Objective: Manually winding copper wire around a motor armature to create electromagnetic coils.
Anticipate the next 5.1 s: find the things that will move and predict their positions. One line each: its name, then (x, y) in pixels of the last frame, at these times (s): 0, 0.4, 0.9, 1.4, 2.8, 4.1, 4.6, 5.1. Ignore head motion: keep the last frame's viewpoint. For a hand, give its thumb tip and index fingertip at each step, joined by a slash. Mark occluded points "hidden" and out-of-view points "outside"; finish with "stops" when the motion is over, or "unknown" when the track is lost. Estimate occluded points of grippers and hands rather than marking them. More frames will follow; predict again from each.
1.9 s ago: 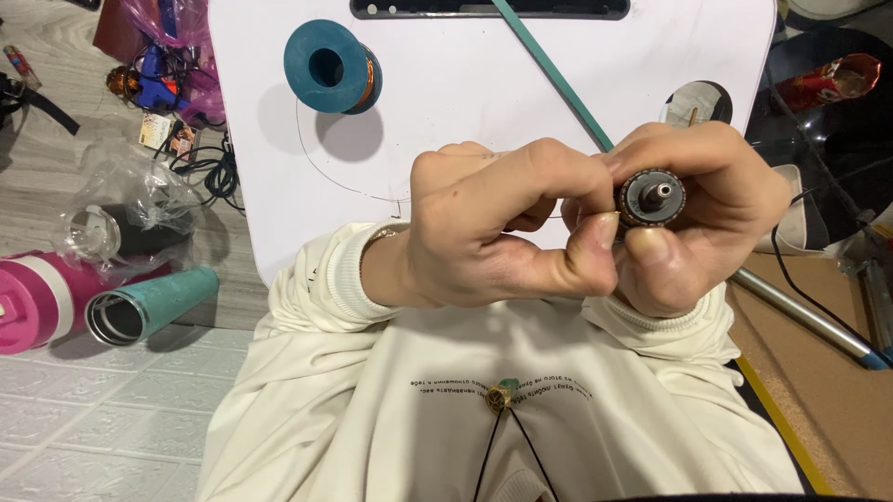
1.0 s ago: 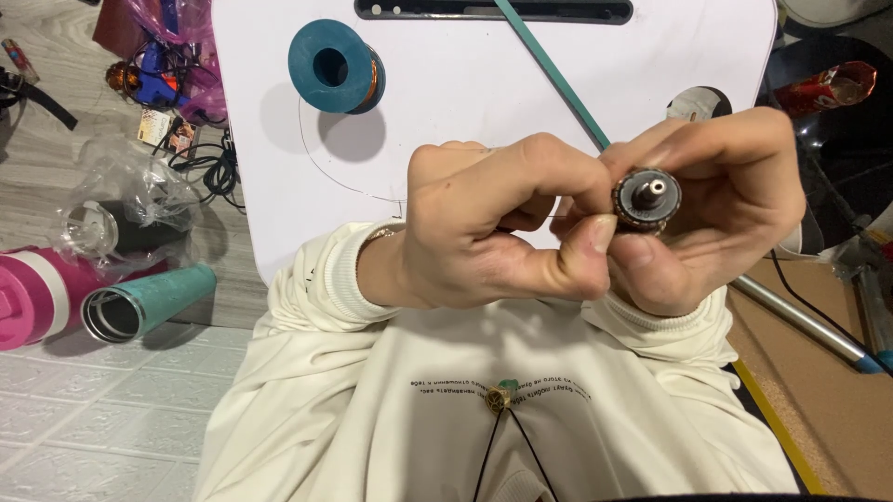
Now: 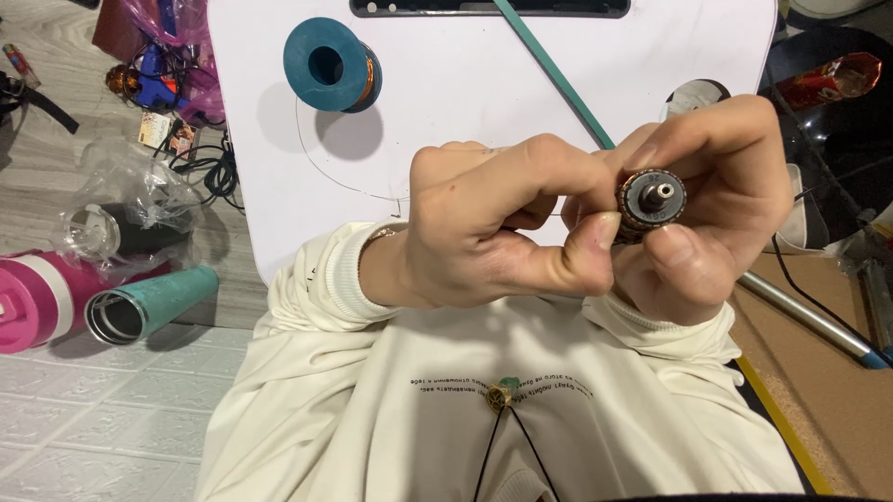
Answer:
left hand: (618, 214)/(602, 202) (614, 209)/(602, 203) (613, 208)/(595, 200) (598, 201)/(585, 201) (614, 219)/(594, 203) (628, 232)/(609, 217) (630, 240)/(603, 225) (604, 208)/(592, 210)
right hand: (658, 220)/(660, 158) (657, 231)/(673, 161) (629, 235)/(666, 156) (627, 233)/(661, 161) (657, 222)/(632, 160) (652, 231)/(635, 180) (634, 232)/(628, 194) (638, 246)/(650, 171)

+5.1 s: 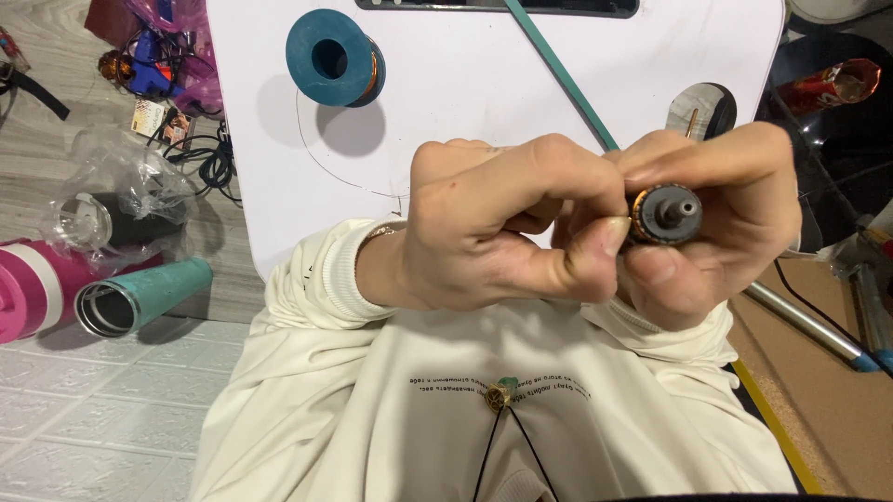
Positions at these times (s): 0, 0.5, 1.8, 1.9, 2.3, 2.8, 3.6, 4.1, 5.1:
motor armature with copper windings: (666, 215) (656, 187) (665, 192) (662, 182) (650, 176) (658, 180) (663, 192) (669, 200) (651, 179)
thin copper wire strand: (627, 216) (624, 200) (632, 204) (628, 192) (615, 186) (626, 196) (630, 202) (634, 207) (616, 191)
left hand: (620, 212)/(608, 214) (621, 202)/(607, 195) (634, 216)/(621, 194) (621, 192)/(613, 191) (611, 190)/(598, 182) (629, 205)/(612, 190) (629, 212)/(617, 196) (626, 205)/(615, 198) (612, 197)/(594, 191)
right hand: (652, 251)/(664, 175) (671, 216)/(628, 149) (665, 228)/(631, 157) (639, 228)/(634, 147) (633, 217)/(662, 142) (658, 209)/(646, 140) (667, 219)/(648, 157) (661, 228)/(651, 163) (625, 218)/(658, 144)

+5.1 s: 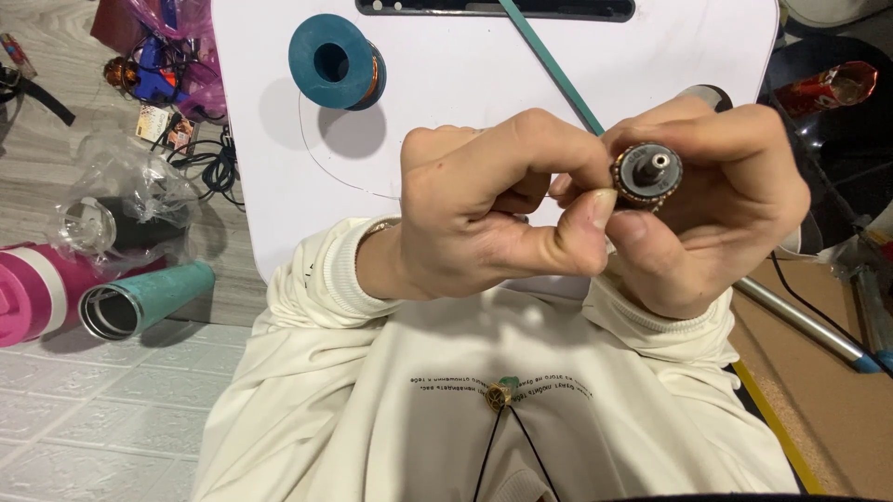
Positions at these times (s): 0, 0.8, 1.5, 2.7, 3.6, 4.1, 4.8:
motor armature with copper windings: (646, 176) (654, 186) (661, 197) (663, 211) (662, 204) (668, 208) (663, 220)
thin copper wire strand: (611, 188) (620, 195) (625, 199) (622, 200) (625, 206) (632, 206) (626, 212)
left hand: (608, 194)/(590, 188) (620, 208)/(608, 187) (620, 202)/(605, 199) (606, 199)/(598, 199) (611, 209)/(602, 205) (622, 207)/(612, 198) (613, 215)/(606, 205)
right hand: (620, 215)/(653, 143) (652, 214)/(637, 151) (667, 221)/(640, 165) (622, 242)/(690, 170) (684, 226)/(646, 172) (686, 230)/(669, 157) (674, 248)/(655, 173)

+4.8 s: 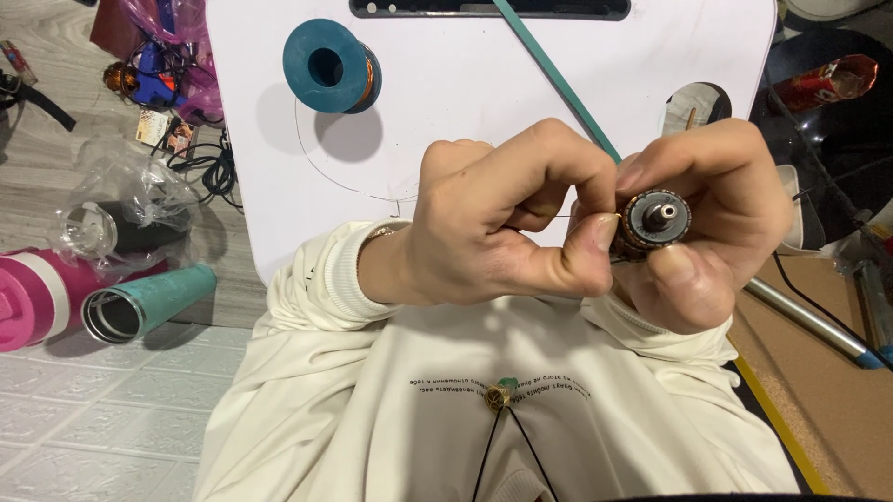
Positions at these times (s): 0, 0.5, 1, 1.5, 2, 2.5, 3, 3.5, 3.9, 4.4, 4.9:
motor armature with copper windings: (654, 220) (658, 220) (648, 207) (647, 204) (650, 210) (659, 218) (665, 218) (648, 219) (644, 196) (654, 203) (662, 213)
left hand: (604, 216)/(596, 206) (611, 219)/(600, 204) (600, 210)/(587, 198) (613, 226)/(597, 203) (617, 226)/(599, 210) (613, 231)/(599, 212) (619, 231)/(599, 215) (600, 218)/(583, 208) (611, 215)/(595, 201) (619, 217)/(605, 203) (618, 224)/(602, 212)
right hand: (665, 248)/(647, 174) (635, 262)/(684, 177) (626, 239)/(655, 162) (661, 236)/(630, 176) (666, 232)/(633, 185) (663, 244)/(637, 191) (634, 249)/(628, 198) (616, 255)/(677, 175) (649, 231)/(633, 159) (666, 227)/(633, 179) (652, 240)/(634, 189)

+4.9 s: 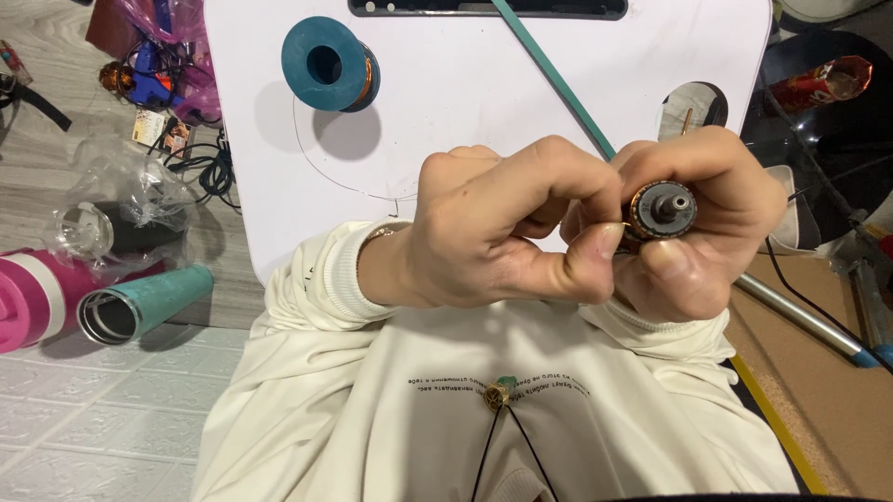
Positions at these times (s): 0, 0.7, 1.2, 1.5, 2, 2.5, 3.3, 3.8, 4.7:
motor armature with copper windings: (661, 212) (651, 208) (641, 195) (646, 203) (655, 208) (661, 212) (644, 190) (654, 199) (658, 202)
thin copper wire strand: (622, 223) (608, 206) (606, 209) (613, 217) (620, 215) (623, 215) (609, 203) (616, 204) (619, 201)
left hand: (618, 223)/(602, 211) (598, 209)/(584, 198) (602, 213)/(586, 200) (607, 218)/(595, 207) (614, 217)/(605, 204) (616, 214)/(607, 201) (611, 210)/(586, 200) (604, 203)/(595, 197) (609, 199)/(598, 195)
right hand: (652, 239)/(634, 188) (610, 230)/(678, 168) (623, 231)/(643, 156) (660, 226)/(635, 164) (661, 235)/(646, 172) (653, 241)/(655, 170) (633, 229)/(623, 153) (668, 225)/(636, 165) (637, 232)/(638, 171)

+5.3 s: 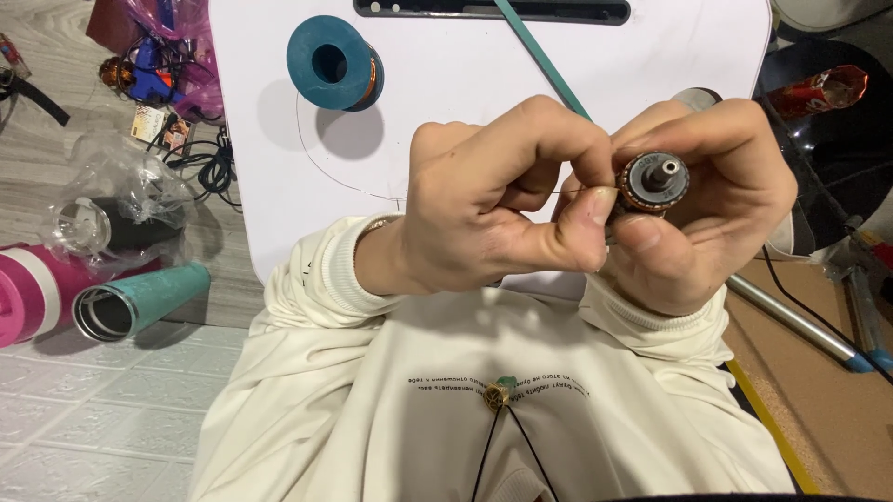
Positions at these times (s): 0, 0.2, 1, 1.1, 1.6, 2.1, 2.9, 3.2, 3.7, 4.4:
motor armature with copper windings: (653, 183) (649, 175) (672, 200) (675, 201) (665, 207) (631, 178) (620, 182) (629, 188) (638, 199) (634, 190)
thin copper wire strand: (614, 187) (613, 185) (630, 205) (632, 205) (627, 205) (621, 153) (606, 131) (613, 150) (619, 169) (623, 145)
left hand: (606, 188)/(592, 184) (604, 188)/(588, 184) (632, 213)/(610, 196) (629, 206)/(611, 196) (618, 206)/(603, 199) (613, 162)/(594, 158) (596, 136)/(577, 142) (603, 150)/(591, 154) (612, 171)/(594, 172) (618, 147)/(600, 147)
right hand: (632, 226)/(645, 150) (636, 210)/(637, 138) (672, 227)/(646, 172) (670, 229)/(649, 174) (651, 248)/(686, 159) (643, 185)/(643, 138) (641, 156)/(614, 143) (652, 167)/(617, 157) (648, 187)/(623, 169) (652, 179)/(656, 122)

